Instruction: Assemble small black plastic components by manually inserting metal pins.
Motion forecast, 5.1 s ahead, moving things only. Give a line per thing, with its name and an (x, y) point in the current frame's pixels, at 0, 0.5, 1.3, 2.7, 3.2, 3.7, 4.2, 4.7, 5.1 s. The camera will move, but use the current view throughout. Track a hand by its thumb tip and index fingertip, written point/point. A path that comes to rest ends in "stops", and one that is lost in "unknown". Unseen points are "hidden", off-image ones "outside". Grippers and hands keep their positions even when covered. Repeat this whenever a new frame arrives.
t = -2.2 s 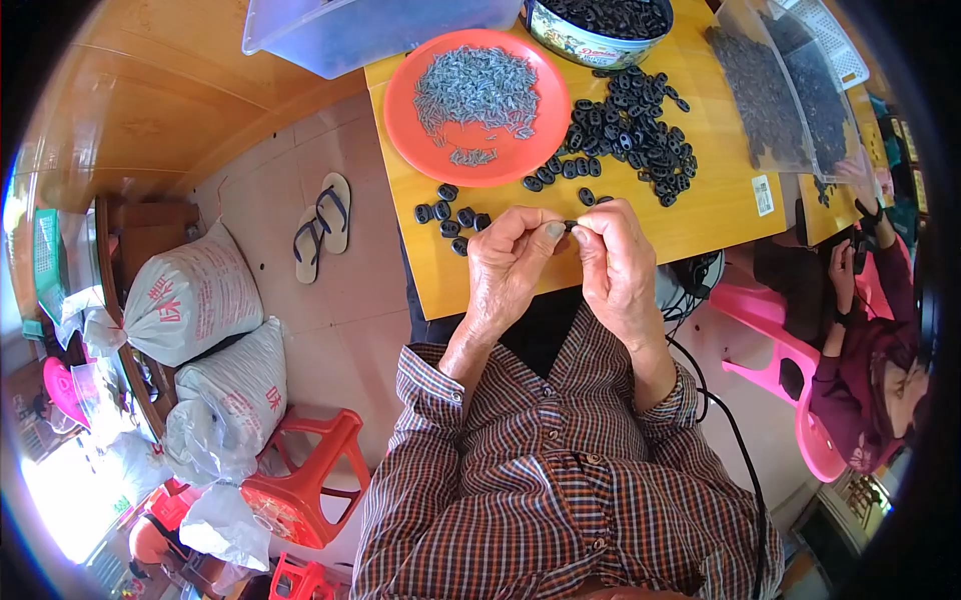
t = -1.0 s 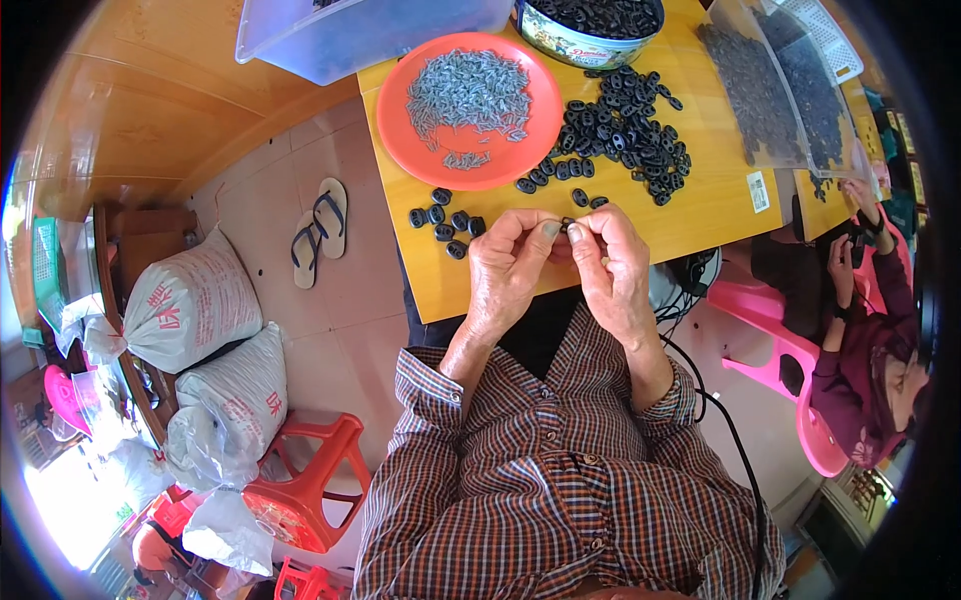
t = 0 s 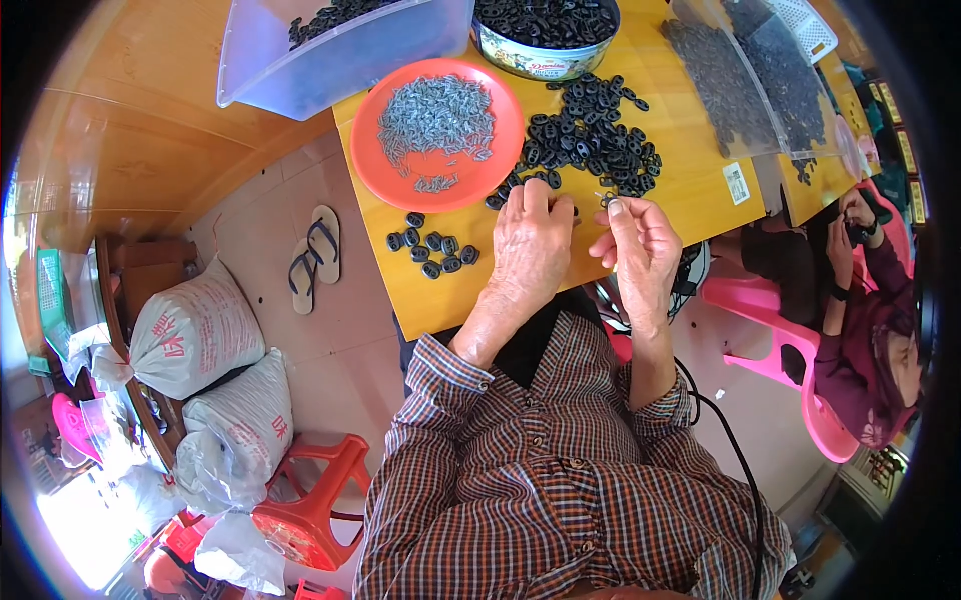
black plastic oval ring: (610, 201) (602, 208) (580, 215) (558, 231) (556, 231) (555, 233) (554, 234) stops
black plastic oval insert: (549, 208) (551, 208) (548, 226) (542, 221) (539, 223) (541, 223) (544, 226) (544, 228) (540, 233)
left hand: (565, 221)/(563, 205) (547, 218)/(549, 196) (544, 237)/(547, 216) (540, 236)/(540, 207) (539, 237)/(539, 210) (540, 238)/(540, 213) (541, 240)/(541, 213) (545, 243)/(544, 215) (541, 248)/(540, 217)
right hand: (616, 204)/(609, 206) (612, 214)/(606, 216) (595, 222)/(589, 220) (572, 239)/(573, 241) (571, 237)/(573, 241) (566, 236)/(570, 243) (566, 238)/(571, 244) (566, 238)/(566, 247) (563, 241)/(565, 251)

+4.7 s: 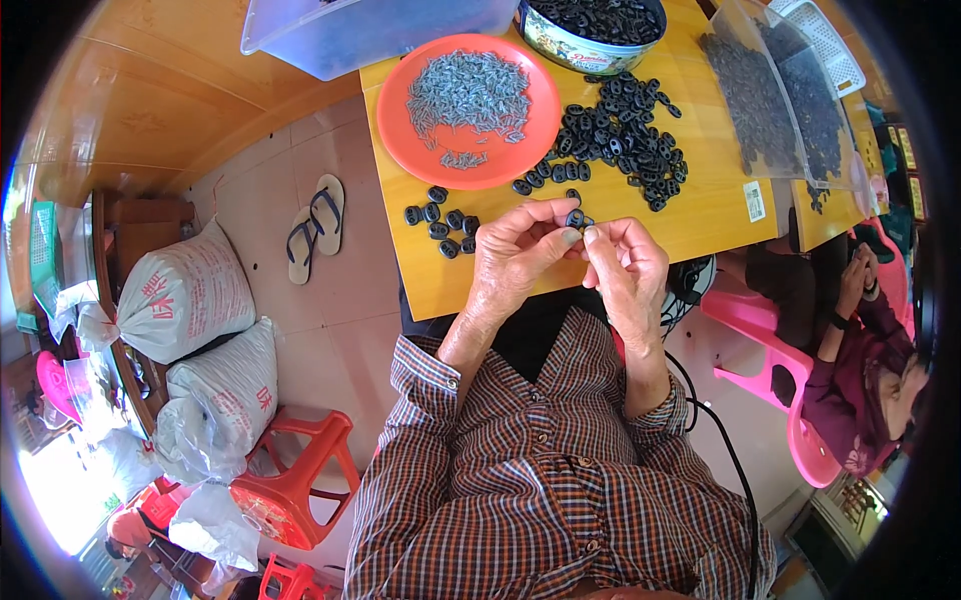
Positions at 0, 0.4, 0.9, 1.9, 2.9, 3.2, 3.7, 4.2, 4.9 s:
black plastic oval ring: (587, 225) (582, 227) (574, 236) (567, 251) (526, 241) (511, 236) stops
black plastic oval insert: (575, 219) (571, 223) (567, 234) (564, 250) (526, 241) (511, 236) stops
left hand: (570, 234)/(572, 206) (565, 239)/(568, 207) (560, 248)/(563, 221) (558, 263)/(564, 243) (530, 253)/(526, 232) (516, 251)/(514, 230) (509, 249)/(504, 223) (514, 246)/(503, 223) (504, 238)/(496, 221)
right hand: (593, 232)/(591, 241) (590, 234)/(590, 245) (580, 243)/(581, 246) (574, 253)/(576, 256) (593, 226)/(595, 224) (591, 216)/(592, 208) (531, 193)/(538, 169) (551, 203)/(551, 181) (537, 204)/(536, 190)

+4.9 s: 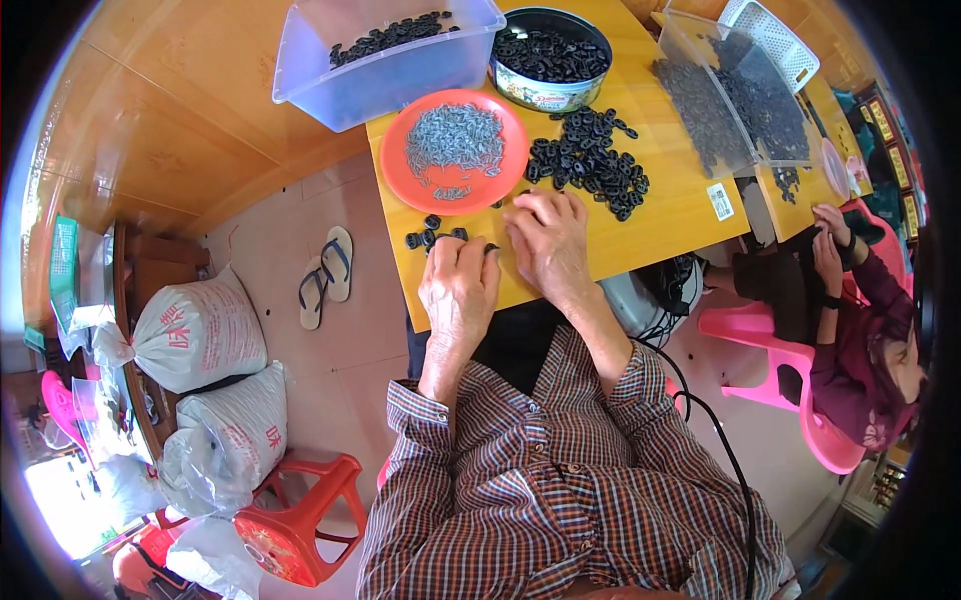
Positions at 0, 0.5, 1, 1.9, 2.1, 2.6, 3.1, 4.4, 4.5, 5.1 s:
black plastic oval ring: hidden hidden hidden hidden hidden (580, 194) (543, 248) (547, 263) (547, 261) (560, 262)
left hand: (490, 257)/(482, 243) (478, 218)/(479, 199) (482, 224)/(479, 206) (477, 255)/(470, 244) (471, 259)/(464, 248) (516, 263)/(513, 250) (527, 256)/(531, 242) (536, 268)/(533, 259) (537, 268)/(532, 260) (550, 265)/(549, 267)
right hand: (517, 227)/(514, 215) (517, 214)/(509, 190) (530, 215)/(528, 208) (586, 201)/(595, 199) (580, 201)/(590, 198) (580, 200)/(580, 215) (549, 243)/(551, 254) (556, 262)/(551, 277) (557, 260)/(551, 275) (567, 269)/(569, 272)

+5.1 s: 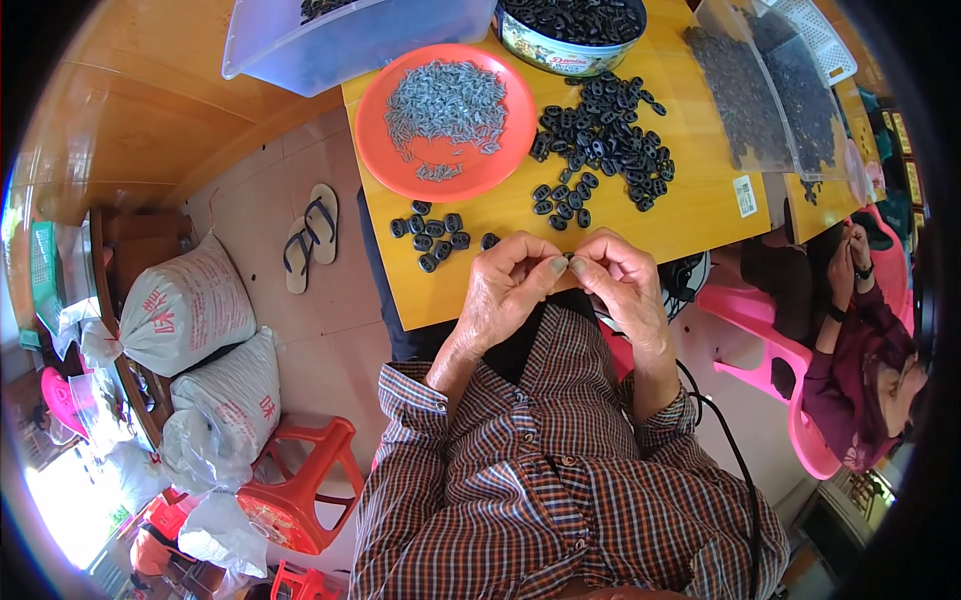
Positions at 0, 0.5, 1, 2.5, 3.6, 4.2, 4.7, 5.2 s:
black plastic oval ring: (568, 258) (592, 234) (590, 234) (596, 230) (599, 232) (591, 234) stops
left hand: (557, 262)/(555, 263) (553, 240)/(554, 221) (553, 237)/(554, 219) (557, 189)/(556, 182) (452, 225)/(449, 211) (483, 244)/(446, 200) (470, 218)/(453, 188) (506, 206)/(471, 160)
right hand: (575, 267)/(577, 269) (601, 237)/(599, 252) (600, 239)/(597, 248) (606, 237)/(602, 251) (609, 237)/(604, 245) (599, 241)/(602, 256) (598, 243)/(600, 258) (593, 242)/(594, 256)

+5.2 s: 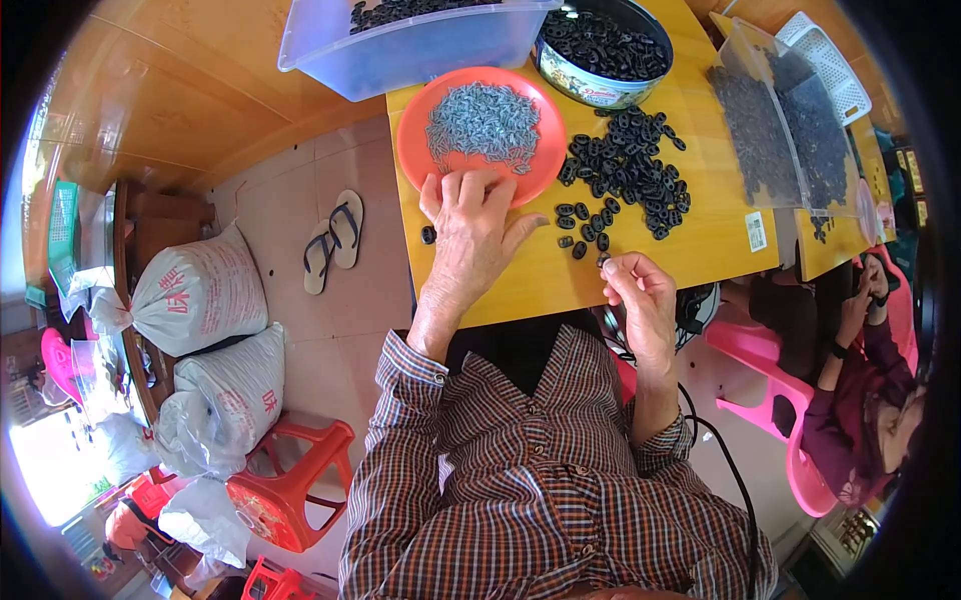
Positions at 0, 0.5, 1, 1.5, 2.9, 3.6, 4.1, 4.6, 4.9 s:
black plastic oval ring: (604, 259) (605, 261) (607, 258) (603, 260) (600, 257) (588, 250) stops
left hand: (533, 223)/(504, 177) (521, 229)/(494, 181) (512, 220)/(482, 183) (511, 222)/(487, 188) (509, 207)/(506, 202) (532, 212)/(515, 184) (550, 213)/(532, 175) (538, 202)/(531, 185) (533, 201)/(532, 192)
right hand: (611, 264)/(611, 278) (612, 264)/(608, 276) (613, 262)/(612, 274) (611, 263)/(610, 275) (605, 258)/(604, 268) (593, 251)/(592, 259) stops

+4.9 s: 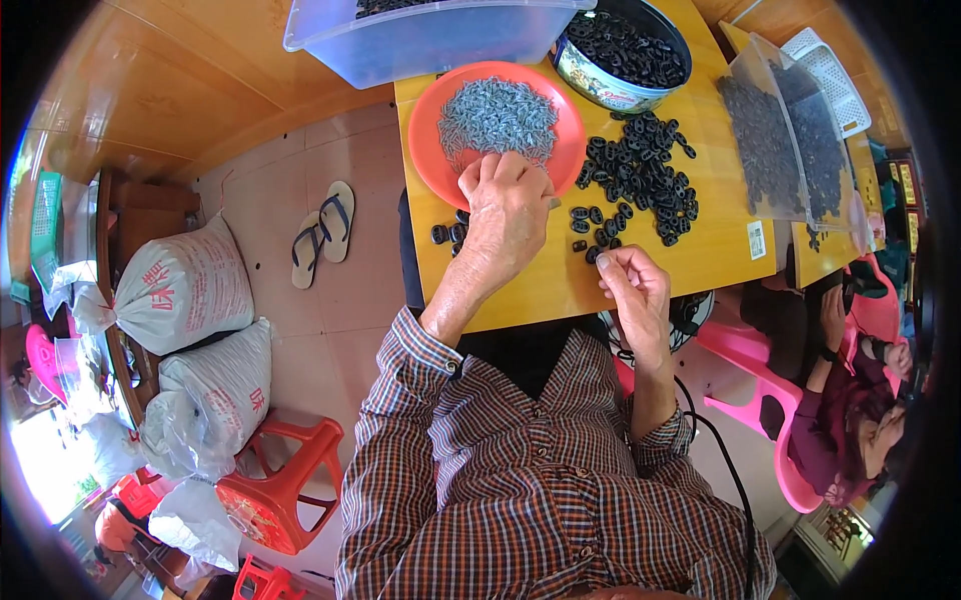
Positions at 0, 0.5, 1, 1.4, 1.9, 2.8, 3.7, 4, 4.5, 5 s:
black plastic oval ring: (599, 256) (606, 258) (579, 258) (577, 259) (575, 260) (576, 259) (573, 259) stops
small metal pin: hidden (559, 233) (565, 250) (567, 253) (567, 256) (568, 256) (563, 256) stops
left hand: (547, 202)/(546, 193) (550, 237)/(553, 225) (554, 253)/(556, 237) stops
right hand: (603, 260)/(601, 265) (610, 260)/(603, 266) (587, 262)/(582, 269) (583, 263)/(581, 269) (582, 266)/(581, 270) (583, 266)/(589, 266) (582, 266)/(581, 276) (581, 269)/(582, 273) stops

